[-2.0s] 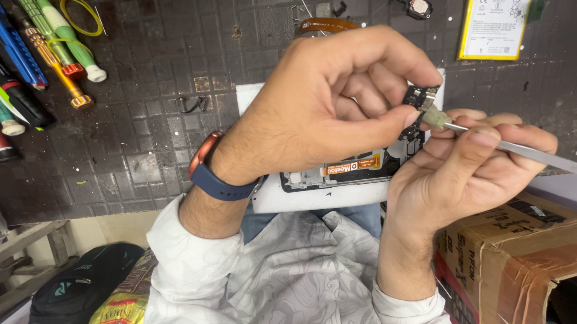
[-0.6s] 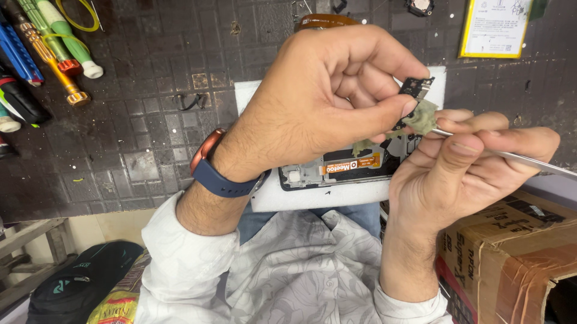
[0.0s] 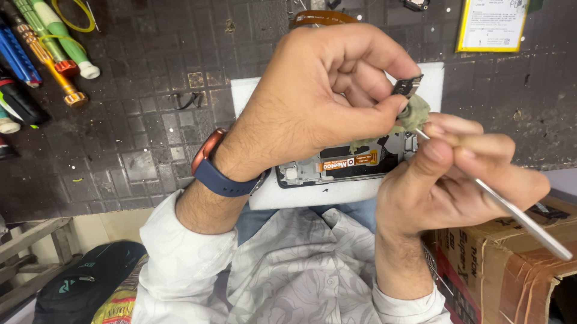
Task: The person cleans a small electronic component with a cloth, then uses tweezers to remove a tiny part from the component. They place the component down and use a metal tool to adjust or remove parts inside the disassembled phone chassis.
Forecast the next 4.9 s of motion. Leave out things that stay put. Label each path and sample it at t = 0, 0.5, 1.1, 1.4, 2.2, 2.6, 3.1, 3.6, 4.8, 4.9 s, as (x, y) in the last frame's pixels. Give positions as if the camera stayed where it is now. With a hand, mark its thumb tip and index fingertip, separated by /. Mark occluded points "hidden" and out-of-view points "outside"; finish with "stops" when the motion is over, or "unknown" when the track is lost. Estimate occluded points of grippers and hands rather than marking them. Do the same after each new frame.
small black circuit board: (405, 91) (397, 91) (323, 13) (321, 12) (330, 0) outside outside outside outside outside
green cleaning cloth: (408, 118) (417, 106) hidden hidden (546, 24) (541, 28) (547, 6) outside stops
metal tweezers: (488, 190) (483, 192) (531, 161) outside outside outside outside hidden outside outside
tiny black rubber gasket: hidden hidden hidden hidden hidden hidden hidden (321, 9) outside outside
left hand: (393, 107)/(400, 74) (390, 104)/(397, 70) outside outside outside outside outside outside outside outside
right hand: (439, 143)/(478, 153) (448, 131)/(477, 154) (514, 145)/(508, 145) outside/(564, 156) outside outside (522, 45)/(531, 44) outside outside outside

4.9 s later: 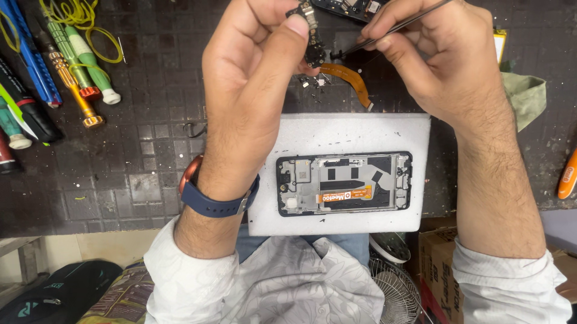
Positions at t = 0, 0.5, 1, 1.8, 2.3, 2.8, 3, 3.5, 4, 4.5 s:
small black circuit board: (311, 34) (303, 55) (327, 109) (329, 111) (318, 102) (319, 98) (329, 76) (359, 76) (374, 72) (374, 80)
metal tweezers: (398, 26) (421, 33) (481, 56) (497, 54) (457, 60) (441, 68) (456, 38) (452, 39) (472, 44) (478, 51)
tiny black rubber gasket: (338, 55) (364, 64) (378, 82) (406, 118) (385, 104) (384, 85) (405, 62) (396, 57) (389, 66) (389, 61)
left hand: (295, 22)/(303, 34) (314, 59)/(327, 42) (394, 125)/(390, 118) (396, 132)/(400, 114) (373, 108)/(388, 88) (376, 110)/(385, 78) (368, 102)/(375, 33) (354, 70)/(368, 35) (365, 77)/(369, 69) (366, 81)/(366, 72)
right hand: (385, 33)/(385, 34) (459, 30)/(451, 32) (493, 54)/(490, 58) (543, 27)/(523, 20) (387, 118)/(399, 81) (393, 84)/(406, 74) (409, 60)/(418, 51) (401, 59)/(416, 48) (395, 77)/(415, 60) (390, 77)/(415, 61)

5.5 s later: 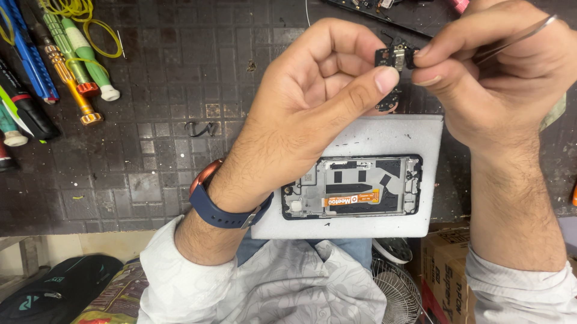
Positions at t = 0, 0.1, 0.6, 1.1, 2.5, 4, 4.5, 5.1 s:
small black circuit board: (389, 76) (391, 78) (405, 80) (395, 84) (335, 70) (331, 102) (330, 97) (325, 93)
metal tweezers: (509, 43) (513, 44) (520, 48) (514, 52) hidden (507, 133) (511, 127) (477, 134)
tiny black rubber gasket: (410, 59) (411, 60) (420, 66) (412, 70) (432, 64) (410, 105) (417, 103) (417, 79)
left hand: (380, 81)/(375, 69) (381, 81)/(376, 69) (373, 71)/(387, 68) (379, 69)/(384, 68) (385, 77)/(379, 61) (396, 119)/(389, 119) (399, 113)/(400, 102) (399, 95)/(399, 88)
right hand: (412, 70)/(437, 57) (412, 72)/(436, 59) (417, 72)/(441, 63) (411, 77)/(436, 61) (458, 69)/(442, 67) (413, 112)/(435, 91) (421, 103)/(447, 78) (405, 90)/(447, 74)

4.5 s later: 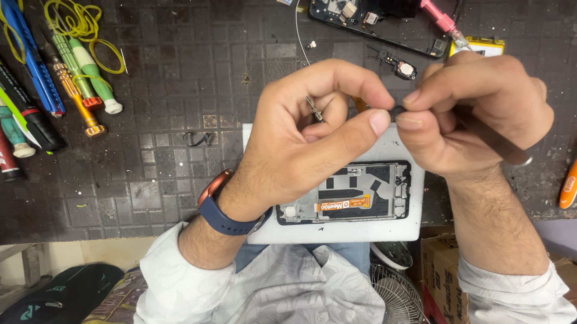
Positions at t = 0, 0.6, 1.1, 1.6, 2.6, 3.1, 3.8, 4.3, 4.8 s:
small black circuit board: (314, 108) (309, 104) (305, 105) (307, 105) (307, 105) (307, 111) (313, 118) (323, 131) (329, 119)
metal tweezers: (487, 133) (457, 140) (442, 158) (443, 156) (452, 147) (461, 140) (458, 134) (457, 124) (433, 123)
tiny black rubber gasket: (397, 112) (397, 89) (390, 96) (388, 97) (388, 98) (391, 94) (391, 89) (386, 89) (388, 97)
left hand: (379, 122)/(380, 111) (378, 105)/(379, 98) (373, 107)/(377, 95) (366, 106)/(374, 101) (369, 104)/(371, 102) (372, 108)/(372, 94) (375, 103)/(371, 91) (378, 98)/(368, 94) (377, 106)/(366, 96)
right hand: (402, 112)/(427, 87) (388, 99)/(427, 83) (369, 103)/(411, 95) (371, 102)/(410, 95) (383, 105)/(412, 84) (390, 98)/(412, 81) (394, 96)/(412, 78) (394, 93)/(407, 74) (394, 91)/(414, 82)

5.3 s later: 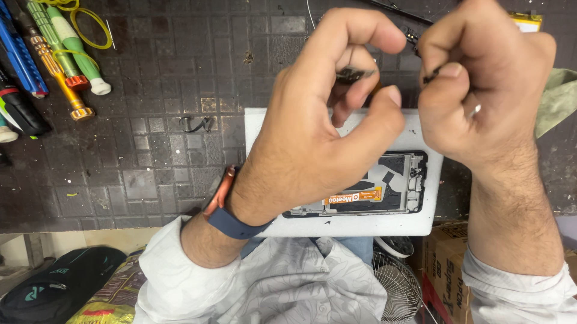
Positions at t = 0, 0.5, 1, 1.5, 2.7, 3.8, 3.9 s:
small black circuit board: (352, 75) (398, 53) (405, 63) (387, 61) hidden (333, 69) (340, 67)
metal tweezers: (475, 110) (469, 54) (472, 37) (478, 30) (468, 32) stops
tiny black rubber gasket: (431, 76) (421, 44) (419, 44) (417, 44) (411, 55) (414, 55) (415, 50)
left hand: (388, 97)/(386, 57) (391, 60)/(397, 49) (402, 77)/(396, 62) (389, 66)/(382, 53) (390, 74)/(386, 62) (381, 88)/(380, 38) (356, 82)/(379, 19)
right hand: (439, 48)/(443, 73) (427, 33)/(427, 42) (424, 36)/(421, 43) (429, 34)/(424, 49) (422, 44)/(421, 53) (418, 43)/(420, 53) (418, 40)/(422, 52)

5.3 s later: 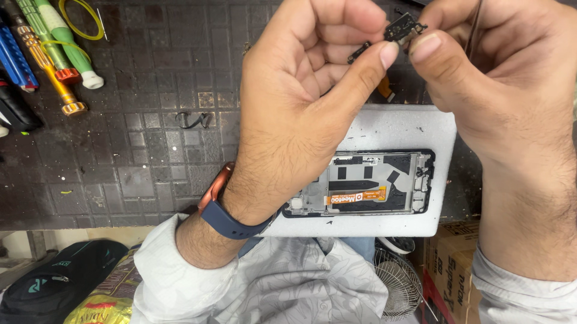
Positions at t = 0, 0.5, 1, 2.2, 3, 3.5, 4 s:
small black circuit board: (390, 37) (407, 42) (402, 42) (392, 35) (410, 44) (414, 43) (421, 52)
metal tweezers: (475, 25) (489, 20) (470, 17) (485, 16) (507, 22) (511, 15) (550, 44)
tiny black rubber gasket: (419, 29) (439, 29) (434, 31) (425, 26) (441, 33) (447, 34) (439, 56)
left hand: (384, 53)/(368, 40) (401, 61)/(374, 50) (398, 58)/(366, 62) (391, 52)/(359, 52) (399, 60)/(376, 59) (404, 64)/(390, 45) (407, 67)/(407, 43)
right hand: (416, 34)/(416, 38) (449, 18)/(439, 35) (451, 18)/(436, 55) (447, 24)/(429, 34) (428, 44)/(454, 25) (428, 44)/(454, 33) (425, 64)/(481, 30)

